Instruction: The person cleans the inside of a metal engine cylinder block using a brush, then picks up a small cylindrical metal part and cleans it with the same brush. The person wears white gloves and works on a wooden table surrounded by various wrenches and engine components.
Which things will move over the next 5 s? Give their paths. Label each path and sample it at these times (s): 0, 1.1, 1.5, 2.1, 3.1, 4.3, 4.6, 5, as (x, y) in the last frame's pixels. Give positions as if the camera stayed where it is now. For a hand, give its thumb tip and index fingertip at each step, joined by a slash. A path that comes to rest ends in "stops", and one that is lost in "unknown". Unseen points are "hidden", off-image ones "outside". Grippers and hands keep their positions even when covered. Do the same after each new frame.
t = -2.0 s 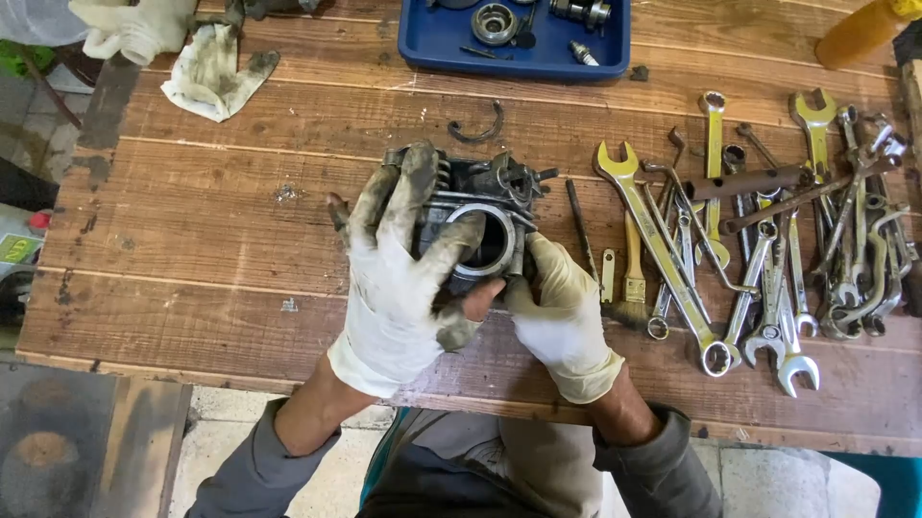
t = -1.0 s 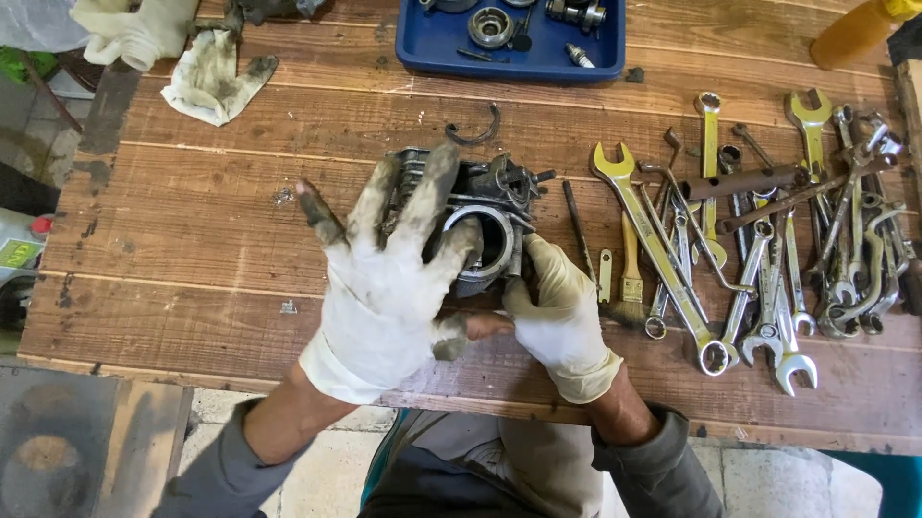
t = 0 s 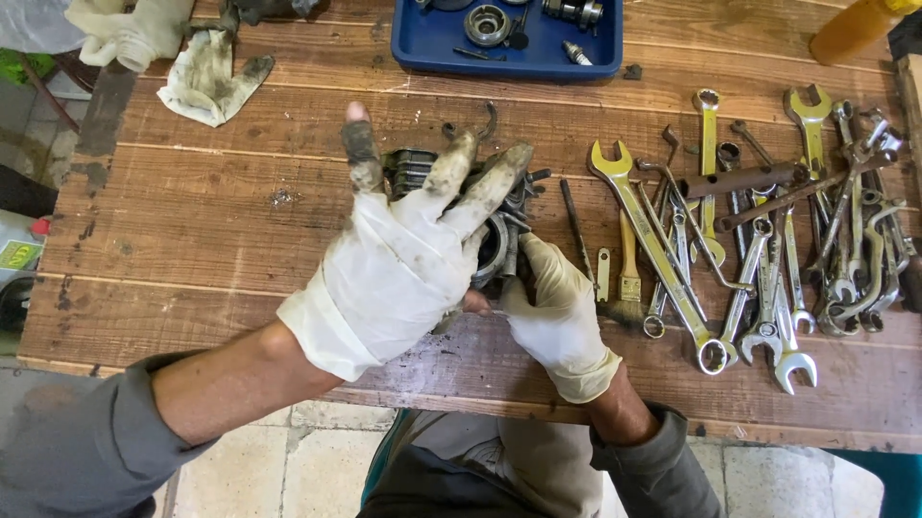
metal engine cylinder block: (487, 227) (505, 214) (506, 214) (502, 212) (456, 225) (479, 214) (475, 217) (468, 215)
left hand: (498, 290)/(508, 200) (448, 219)/(476, 180) (449, 217)/(479, 179) (436, 226)/(471, 190) (428, 278)/(407, 213) (489, 271)/(483, 227) (503, 220)/(463, 220) (509, 274)/(477, 213)

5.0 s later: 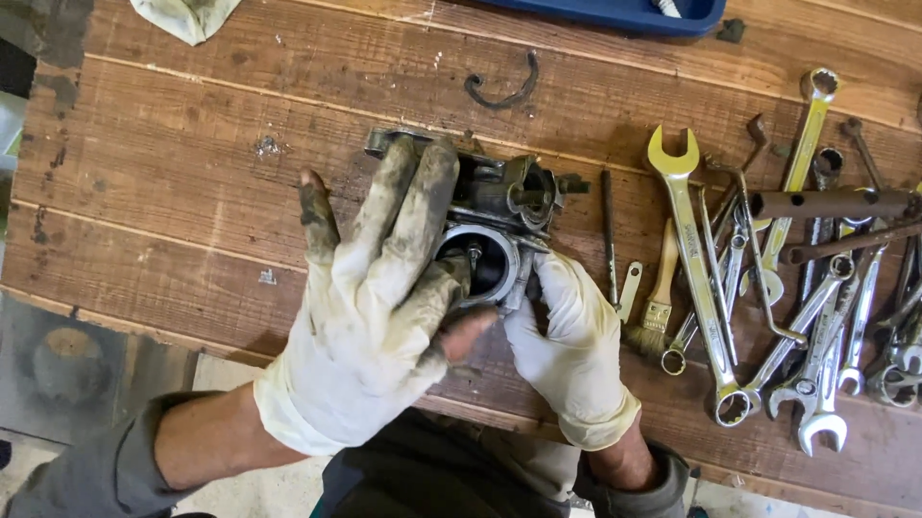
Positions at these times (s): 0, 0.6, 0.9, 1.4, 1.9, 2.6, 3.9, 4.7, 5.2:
metal engine cylinder block: (473, 223) (470, 221) (473, 221) (478, 222) (474, 217) (474, 217) (463, 223) (459, 222) (453, 222)
left hand: (510, 315)/(475, 251) (472, 322)/(462, 256) (480, 312)/(480, 246) (490, 315)/(476, 242) (468, 299)/(470, 234) (465, 271)/(467, 241) (444, 281)/(375, 147) (379, 266)/(350, 154) (380, 243)/(365, 134)
right hand: (527, 291)/(532, 252) (522, 290)/(523, 257) (526, 286)/(528, 255) (527, 287)/(529, 261) (524, 289)/(524, 262) (532, 298)/(539, 255) (530, 301)/(529, 259) (525, 300)/(528, 257) (528, 307)/(552, 246)

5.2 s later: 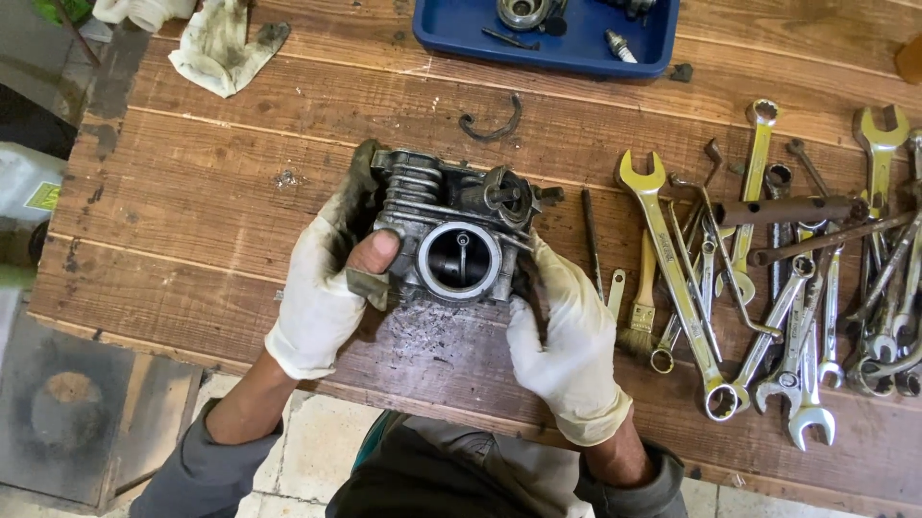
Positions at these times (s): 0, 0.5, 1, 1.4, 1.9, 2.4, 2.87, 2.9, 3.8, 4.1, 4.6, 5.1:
metal engine cylinder block: (454, 224) (448, 226) (440, 229) (447, 227) (446, 223) (383, 216) (369, 211) (367, 211) (382, 281) stops
left hand: (394, 234)/(379, 154) (382, 230)/(371, 148) (375, 227)/(365, 144) (393, 237)/(372, 148) (436, 237)/(402, 125) (289, 203)/(361, 105) (276, 198)/(353, 102) (276, 199)/(351, 101) (272, 294)/(364, 191) (273, 296)/(367, 194) (291, 281)/(367, 184) (302, 290)/(370, 174)
right hand: (523, 304)/(541, 246) (509, 299)/(526, 259) (499, 302)/(515, 259) (504, 294)/(520, 271) (500, 297)/(511, 284) (429, 320)/(403, 277) (406, 331)/(386, 296) (406, 331)/(386, 296) (413, 384)/(408, 383) (414, 380)/(401, 367) (413, 381)/(402, 368) (399, 389)/(416, 351)

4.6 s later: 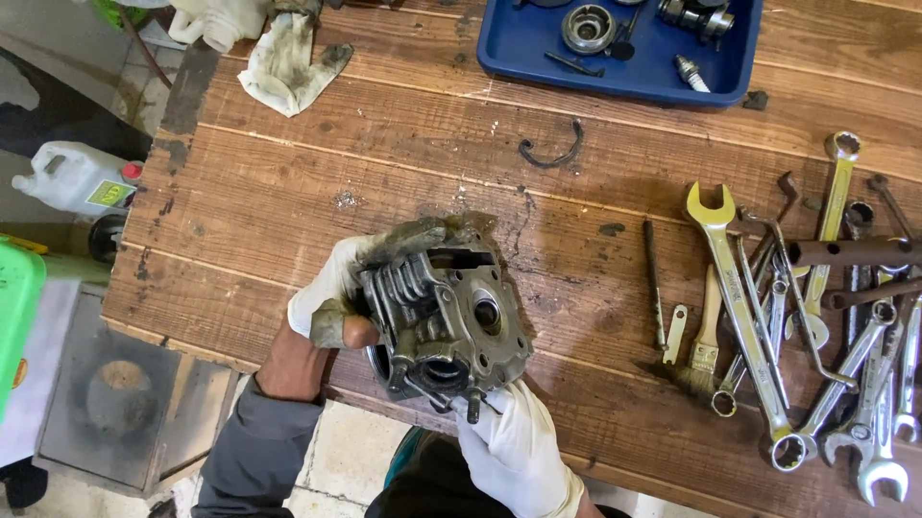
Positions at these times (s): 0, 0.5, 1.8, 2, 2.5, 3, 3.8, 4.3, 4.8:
metal engine cylinder block: (444, 317) (448, 318) (498, 331) (519, 315) (551, 304) (566, 295) (570, 253) (558, 241) (534, 221)
left hand: (371, 323)/(438, 222) (387, 338)/(444, 214) (449, 337)/(441, 271) (477, 327)/(458, 261) (531, 371)/(510, 275) (544, 253)/(520, 142) (564, 171)/(566, 175) (546, 139)/(555, 159) (508, 116)/(529, 135)
right hand: (464, 408)/(455, 396) (451, 417)/(471, 381) (558, 415)/(613, 316) (526, 388)/(617, 308) (607, 355)/(646, 274) (618, 330)/(630, 261) (624, 291)/(646, 219) (619, 271)/(644, 205) (600, 244)/(623, 179)

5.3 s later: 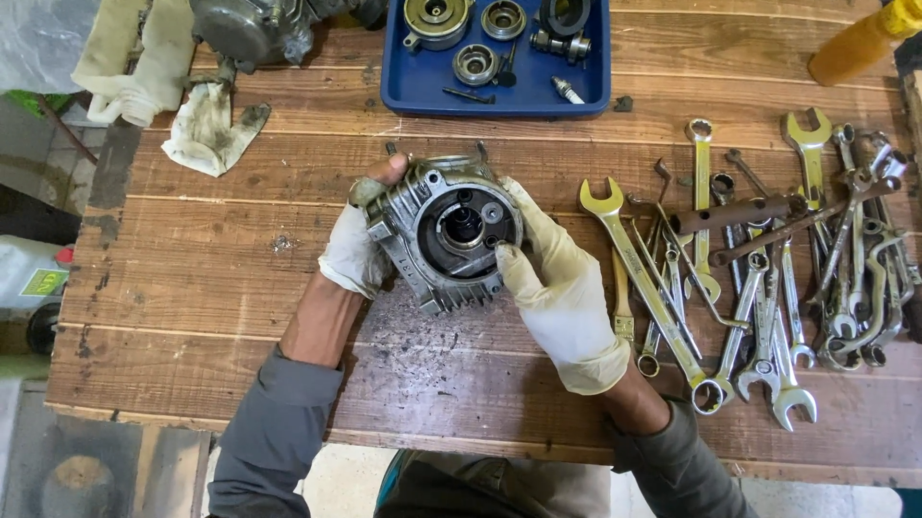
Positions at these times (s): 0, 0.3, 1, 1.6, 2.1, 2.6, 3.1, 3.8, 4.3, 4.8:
metal engine cylinder block: (449, 230) (460, 239) (470, 248) (478, 252) (482, 251) (482, 251) (481, 255) (471, 255) stops
wooden brush with red tip: (621, 299) (621, 299) (621, 299) (621, 299) (621, 299) (621, 299) (617, 289) (609, 340) (549, 333) (519, 333)
large combination wrench: (653, 295) (653, 295) (653, 295) (653, 295) (653, 295) (653, 295) (650, 289) (602, 328) stops
left hand: (406, 149)/(431, 161) (430, 160)/(442, 177) (440, 173)/(447, 182) (453, 186)/(459, 188) (452, 185)/(461, 182) (448, 187)/(467, 183) (452, 188)/(453, 189) (441, 187)/(453, 182) (429, 189)/(457, 184) (442, 186)/(450, 182)
right hand: (498, 245)/(506, 185) (507, 258)/(510, 195) (522, 271)/(521, 204) (535, 285)/(545, 210) (525, 292)/(563, 212) (615, 421)/(609, 385) (596, 328)/(641, 309) (607, 402)/(609, 408) (498, 304)/(507, 285) (488, 315)/(497, 287)

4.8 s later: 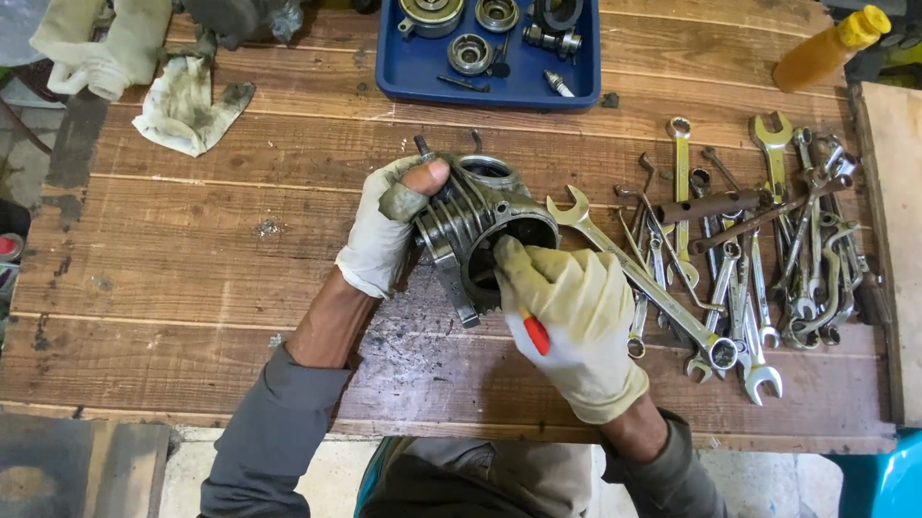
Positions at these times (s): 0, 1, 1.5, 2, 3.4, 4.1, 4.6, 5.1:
wooden brush with red tip: (524, 314) (598, 300) (527, 292) (672, 296) (588, 320) (575, 306) (573, 322) (555, 315)
right hand: (496, 295)/(504, 268) (566, 294)/(569, 289) (506, 279)/(491, 243) (648, 282)/(662, 279) (543, 292)/(550, 281) (541, 291)/(545, 299) (550, 309)/(547, 301) (527, 270)/(521, 265)

